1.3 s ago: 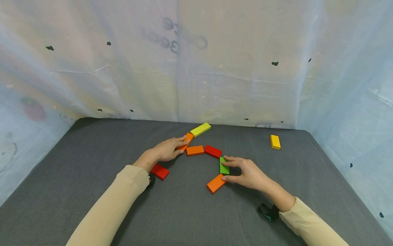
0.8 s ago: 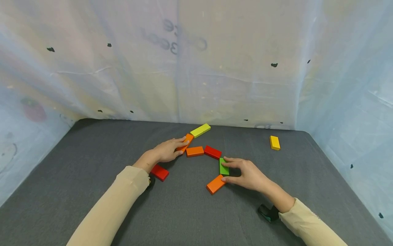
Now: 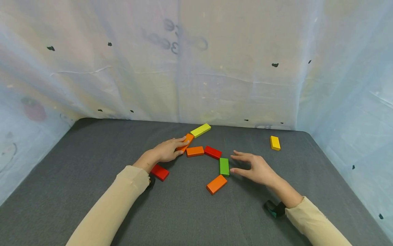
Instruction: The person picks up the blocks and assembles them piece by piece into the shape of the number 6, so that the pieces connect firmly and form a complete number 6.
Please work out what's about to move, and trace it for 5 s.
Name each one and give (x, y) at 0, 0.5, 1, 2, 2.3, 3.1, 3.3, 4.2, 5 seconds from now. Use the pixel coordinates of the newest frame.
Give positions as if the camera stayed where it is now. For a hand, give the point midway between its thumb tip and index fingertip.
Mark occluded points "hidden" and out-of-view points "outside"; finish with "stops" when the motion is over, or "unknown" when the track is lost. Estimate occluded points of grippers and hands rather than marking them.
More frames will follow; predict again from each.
right hand: (230, 165) (237, 160) (244, 156) (254, 152) (258, 149) (264, 144) (265, 144) (271, 141) (271, 142)

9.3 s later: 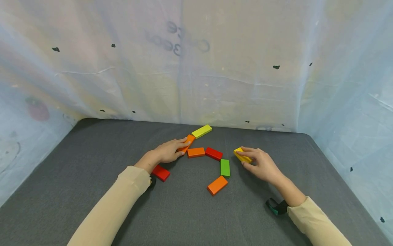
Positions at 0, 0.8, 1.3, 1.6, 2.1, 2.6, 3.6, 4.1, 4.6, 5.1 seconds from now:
golden yellow block: (243, 156) (236, 159) (231, 162) (228, 165) (222, 168) (218, 171) (206, 175) (199, 180) (195, 184) (195, 185)
right hand: (238, 159) (231, 163) (226, 167) (223, 168) (217, 172) (212, 175) (200, 181) (193, 185) (189, 190) (189, 192)

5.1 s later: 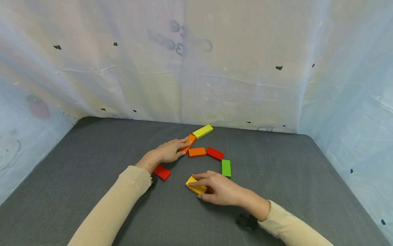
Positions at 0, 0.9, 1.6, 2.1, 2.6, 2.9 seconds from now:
right hand: (190, 192) (202, 187) (215, 179) (219, 175) stops

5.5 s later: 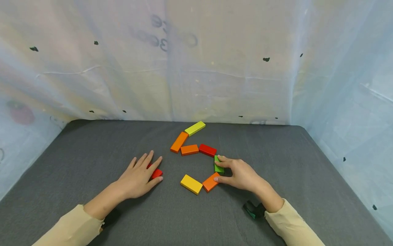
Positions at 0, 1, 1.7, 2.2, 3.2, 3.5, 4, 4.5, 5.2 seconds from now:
red block: hidden (156, 167) (157, 167) (163, 165) (174, 162) stops

